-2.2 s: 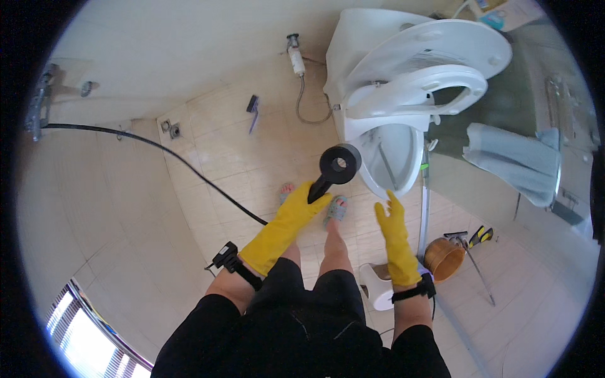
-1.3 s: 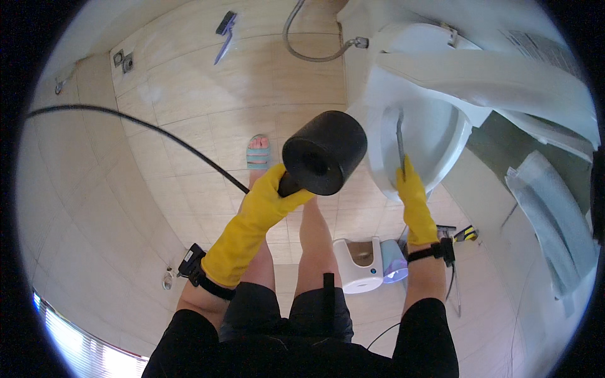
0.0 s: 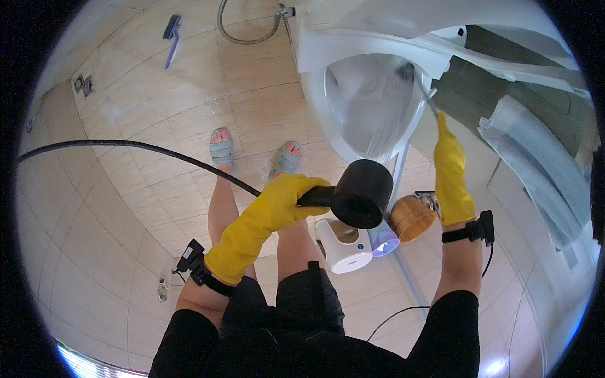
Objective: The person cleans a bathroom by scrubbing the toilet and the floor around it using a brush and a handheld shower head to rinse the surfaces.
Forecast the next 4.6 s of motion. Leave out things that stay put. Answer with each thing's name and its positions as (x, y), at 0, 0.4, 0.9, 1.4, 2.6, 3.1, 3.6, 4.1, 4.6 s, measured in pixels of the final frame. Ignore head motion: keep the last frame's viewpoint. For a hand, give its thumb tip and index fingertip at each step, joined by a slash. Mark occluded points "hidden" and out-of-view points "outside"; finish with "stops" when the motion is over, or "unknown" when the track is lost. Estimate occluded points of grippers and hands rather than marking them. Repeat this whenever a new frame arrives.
black handheld shower head: (357, 195) (347, 188) (342, 174) (339, 155) (293, 126) (295, 92) (298, 91) (288, 83) (281, 109)
gray toilet brush: (423, 92) (364, 104) (366, 122) (381, 132) (328, 71) (331, 37) (340, 21) (322, 26) (319, 57)
left hand: (323, 209)/(326, 188) (318, 203)/(317, 182) (313, 192)/(312, 172) (308, 175)/(306, 153) (278, 161)/(270, 144) (286, 141)/(275, 123) (286, 134)/(278, 117) (280, 128)/(271, 117) (276, 147)/(270, 135)
right hand: (442, 143)/(438, 117) (380, 136)/(383, 126) (387, 159)/(387, 150) (385, 191)/(387, 178) (332, 146)/(332, 137) (337, 102)/(331, 113) (340, 88)/(334, 87) (320, 90)/(324, 94) (315, 97)/(313, 99)

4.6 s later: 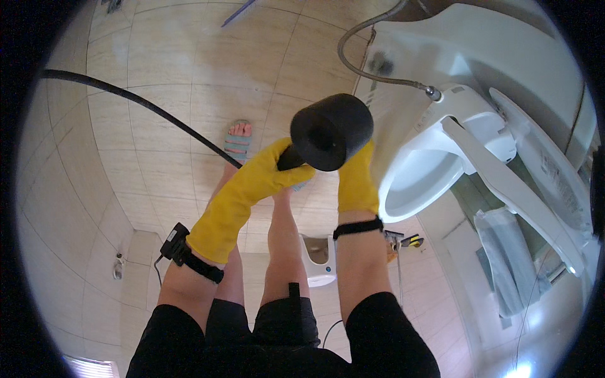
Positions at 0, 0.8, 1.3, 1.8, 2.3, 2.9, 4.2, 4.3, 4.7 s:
black handheld shower head: (329, 134) (307, 145) (295, 148) (306, 157) (305, 187) (290, 208) (329, 221) (340, 213) (385, 198)
gray toilet brush: (374, 87) (361, 71) (355, 62) (361, 103) (339, 119) (291, 149) (353, 160) (366, 147) (355, 150)
left hand: (310, 172)/(304, 152) (287, 171)/(282, 150) (282, 176)/(277, 154) (292, 181)/(289, 159) (285, 198)/(285, 181) (269, 215)/(283, 201) (318, 241)/(327, 230) (328, 234)/(337, 223) (358, 230)/(364, 215)
right hand: (351, 122)/(347, 122) (341, 120)/(334, 112) (332, 95)/(333, 91) (349, 134)/(350, 128) (334, 153)/(328, 149) (276, 168)/(277, 161) (340, 173)/(340, 163) (349, 160)/(345, 151) (330, 168)/(336, 159)

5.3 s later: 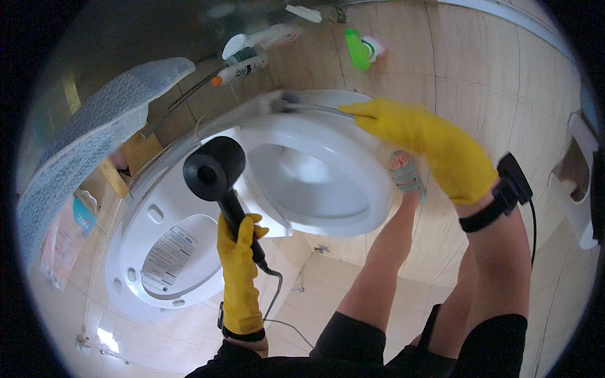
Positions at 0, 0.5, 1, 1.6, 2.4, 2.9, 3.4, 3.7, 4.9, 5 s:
black handheld shower head: (217, 176) (208, 172) (220, 164) (235, 173) (239, 170) (245, 178) (241, 181) (244, 186) (242, 186) (245, 173)
gray toilet brush: (310, 107) (260, 111) (312, 99) (399, 104) (312, 87) (294, 83) (296, 84) (306, 86) (312, 94) (352, 95)
left hand: (248, 221)/(237, 202) (238, 214)/(226, 194) (251, 206)/(241, 192) (265, 214)/(256, 201) (272, 211)/(263, 197) (276, 212)/(266, 201) (272, 214)/(263, 202) (274, 218)/(265, 208) (268, 222)/(262, 210) (268, 211)/(262, 199)
right hand: (361, 124)/(345, 112) (317, 124)/(301, 111) (347, 120)/(333, 109) (442, 132)/(433, 119) (350, 98)/(344, 87) (319, 92)/(317, 89) (323, 92)/(322, 87) (331, 100)/(326, 89) (345, 105)/(340, 100) (397, 112)/(388, 103)

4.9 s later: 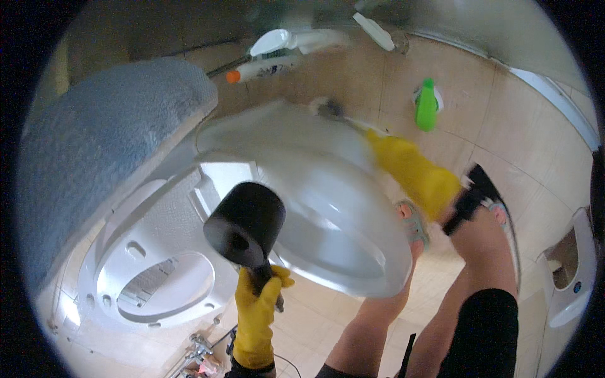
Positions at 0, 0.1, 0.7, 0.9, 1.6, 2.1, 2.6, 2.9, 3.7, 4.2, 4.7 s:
black handheld shower head: (246, 228) (253, 214) (248, 180) (243, 193) (263, 193) (338, 222) (426, 281) (416, 267) (416, 270) outside outside
gray toilet brush: (344, 119) (392, 139) (360, 155) (404, 180) (335, 151) (412, 156) (499, 180) (449, 133) (429, 118) (504, 216) (522, 254)
pink spray bottle with green trigger: (427, 102) (427, 102) (427, 102) (427, 102) (427, 102) (427, 102) (427, 102) (411, 78) (346, 73) stops
left hand: (275, 280)/(267, 261) (276, 269)/(270, 249) (264, 246)/(254, 224) (263, 263)/(252, 240) (280, 263)/(271, 241) (339, 290)/(322, 257) (386, 329)/(386, 294) (379, 320)/(373, 286) (366, 321)/(362, 284) outside outside
right hand: (378, 145)/(372, 135) (435, 175)/(426, 160) (430, 204)/(417, 179) (442, 226)/(438, 210) (392, 211)/(388, 184) (425, 211)/(428, 194) (496, 230)/(499, 214) (456, 182)/(453, 165) (449, 159)/(446, 144) (502, 265)/(506, 249) (517, 302)/(522, 281)

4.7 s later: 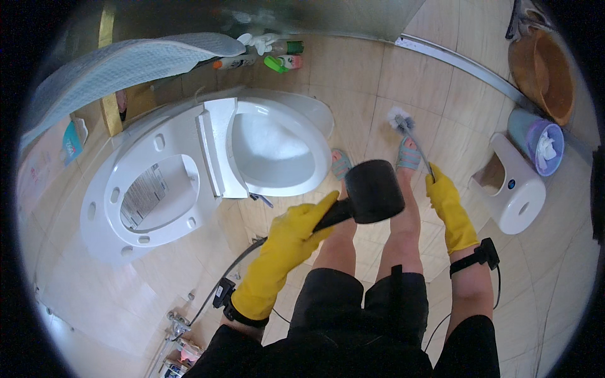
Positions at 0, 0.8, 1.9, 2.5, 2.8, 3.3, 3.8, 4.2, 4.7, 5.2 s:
black handheld shower head: (369, 194) (357, 180) (314, 143) (302, 136) (294, 134) (285, 130) (289, 133) (296, 139) (289, 142) (194, 224)
gray toilet brush: (415, 142) (407, 146) (403, 146) (403, 143) (405, 142) (403, 140) (402, 142) (402, 141) (404, 140) (410, 138)
left hand: (327, 229)/(331, 196) (322, 220)/(319, 185) (298, 198)/(283, 163) (290, 191)/(272, 158) (286, 189)/(267, 158) (283, 184)/(263, 154) (287, 188)/(266, 160) (291, 191)/(272, 165) (287, 194)/(268, 169) (230, 257)/(216, 245)
right hand: (429, 176)/(429, 166) (422, 177)/(422, 165) (417, 176)/(419, 164) (418, 173)/(420, 161) (420, 172)/(421, 160) (418, 171)/(420, 160) (417, 172)/(419, 160) (415, 171)/(418, 159) (418, 169)/(420, 157) (428, 168)/(428, 155)

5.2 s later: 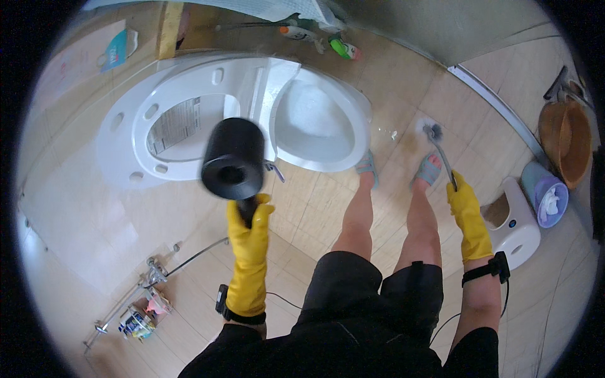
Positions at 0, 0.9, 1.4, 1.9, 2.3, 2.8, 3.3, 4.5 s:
black handheld shower head: (234, 163) (139, 295) (157, 289) (181, 263) (205, 236) (188, 227) (182, 233) (181, 230)
gray toilet brush: (442, 154) (422, 170) (323, 226) (238, 167) (253, 150) (203, 166) (160, 165) (149, 172)
left hand: (262, 207)/(249, 192) (166, 307)/(159, 288) (180, 303)/(176, 289) (201, 285)/(204, 275) (219, 263)/(219, 250) (202, 254)/(202, 241) (196, 257)/(198, 244) (195, 253)/(197, 243)
right hand: (450, 184)/(452, 173) (437, 218)/(442, 200) (367, 283)/(371, 255) (273, 209)/(277, 176) (280, 179)/(280, 161) (242, 236)/(241, 211) (197, 218)/(179, 196) (198, 239)/(174, 213)

